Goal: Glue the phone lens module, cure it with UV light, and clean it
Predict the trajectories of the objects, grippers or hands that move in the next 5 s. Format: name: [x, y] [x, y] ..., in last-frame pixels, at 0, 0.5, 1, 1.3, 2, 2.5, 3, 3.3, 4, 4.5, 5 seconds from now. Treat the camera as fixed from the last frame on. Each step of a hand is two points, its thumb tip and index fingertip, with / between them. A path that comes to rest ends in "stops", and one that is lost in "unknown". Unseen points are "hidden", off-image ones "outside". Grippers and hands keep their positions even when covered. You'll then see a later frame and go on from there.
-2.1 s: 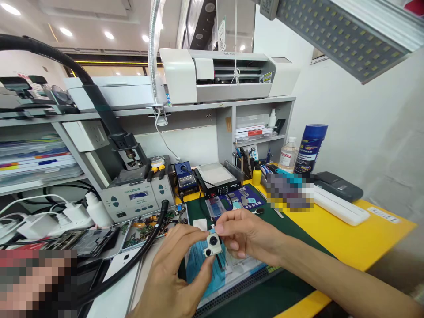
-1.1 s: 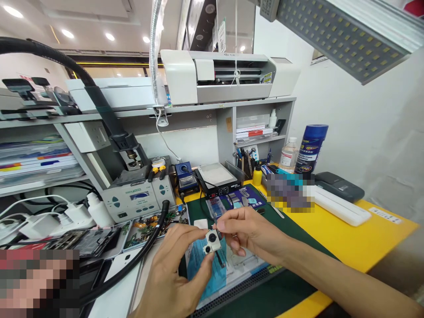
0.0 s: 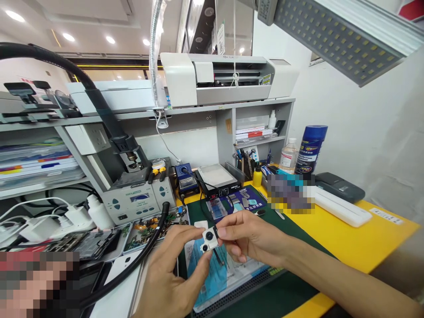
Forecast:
dual-lens phone camera module: [209, 240] [212, 247] [200, 232] [196, 227] [196, 226] [200, 231] [203, 232] [204, 232] [206, 233] stops
left hand: [204, 250]/[206, 235] [207, 256]/[210, 241] [198, 239]/[195, 228] [197, 235]/[191, 225] [196, 234]/[191, 225] [199, 237]/[197, 231] [202, 240]/[201, 231] [202, 240]/[200, 230] [204, 242]/[203, 229] [207, 245]/[207, 231] [205, 243]/[204, 229]
right hand: [216, 233]/[218, 243] [216, 228]/[219, 229] [215, 244]/[211, 243] [208, 258]/[213, 252] [214, 241]/[209, 239] [211, 228]/[218, 240] [213, 219]/[219, 239] [219, 215]/[215, 233] [213, 242]/[218, 248] [213, 252]/[219, 256] [213, 237]/[218, 249]

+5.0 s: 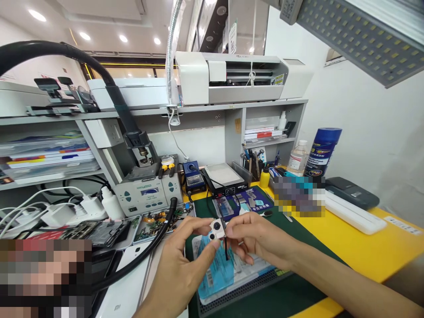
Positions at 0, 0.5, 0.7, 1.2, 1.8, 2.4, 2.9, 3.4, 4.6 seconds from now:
dual-lens phone camera module: [217, 230] [216, 230] [216, 230] [216, 232] [201, 217] [210, 230] [219, 243] stops
left hand: [215, 238]/[214, 225] [214, 239]/[214, 225] [215, 238]/[214, 225] [215, 240]/[214, 230] [200, 222]/[207, 221] [204, 232]/[215, 242] [215, 247]/[222, 254] [215, 246]/[222, 245] [218, 243]/[222, 250]
right hand: [223, 232]/[227, 245] [226, 233]/[228, 241] [226, 231]/[229, 241] [225, 230]/[228, 243] [228, 225]/[220, 235] [235, 217]/[231, 216] [232, 241]/[225, 240] [231, 251]/[227, 252] [234, 242]/[227, 241]

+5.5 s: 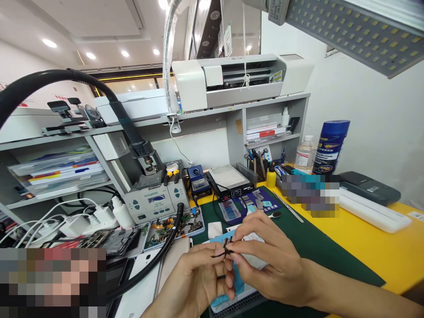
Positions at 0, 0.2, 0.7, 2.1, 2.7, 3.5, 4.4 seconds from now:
left hand: [224, 253]/[230, 254] [225, 253]/[231, 256] [225, 254]/[232, 253] [227, 260]/[231, 264] [226, 258]/[231, 264] [224, 250]/[225, 255] [227, 248]/[231, 256]
right hand: [240, 252]/[232, 253] [241, 251]/[232, 256] [240, 250]/[237, 249] [235, 264]/[238, 265] [235, 261]/[234, 261] [232, 264]/[233, 268] [230, 252]/[226, 252]

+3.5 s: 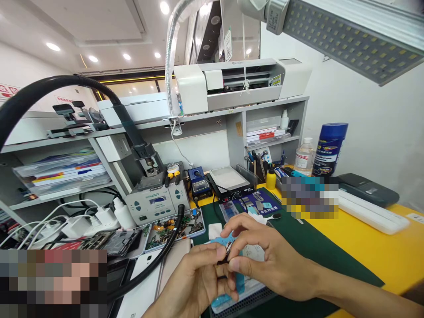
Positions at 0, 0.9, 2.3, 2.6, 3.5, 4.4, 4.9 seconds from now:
dual-lens phone camera module: [227, 253] [224, 253] [228, 249] [229, 251] [227, 253] [229, 229] [232, 211]
left hand: [225, 250]/[226, 256] [228, 248]/[231, 256] [231, 246]/[234, 260] [233, 248]/[237, 261] [226, 266]/[227, 246] [215, 274]/[214, 237] [169, 229]/[164, 221]
right hand: [232, 263]/[233, 267] [231, 252]/[227, 252] [232, 257]/[234, 260] [232, 257]/[233, 257] [242, 260]/[226, 239] [234, 236]/[232, 221] [236, 222]/[238, 211]

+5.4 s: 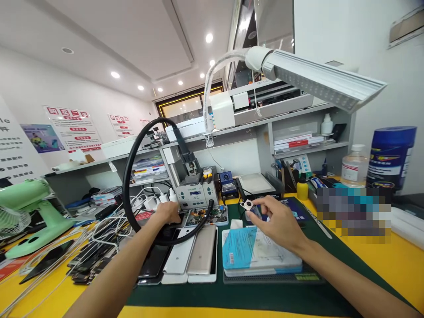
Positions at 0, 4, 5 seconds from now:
dual-lens phone camera module: [248, 205] [190, 199] [183, 205]
left hand: [180, 213]/[178, 207] [151, 219]/[152, 217] [172, 222]/[173, 216]
right hand: [250, 211]/[252, 205] [191, 202]/[193, 198] [184, 202]/[190, 207]

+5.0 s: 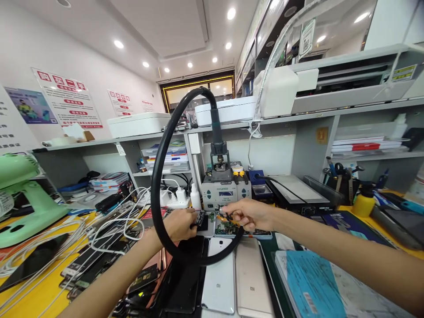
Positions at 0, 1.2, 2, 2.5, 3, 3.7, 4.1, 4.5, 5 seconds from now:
dark disassembled phone frame: [198, 220] [190, 207] [190, 204] [190, 203] [190, 204] [190, 204] [190, 205] [190, 205] [192, 210]
left hand: [197, 228]/[197, 220] [189, 214]/[188, 208] unknown
right hand: [223, 209]/[232, 216] [194, 221]/[196, 219] unknown

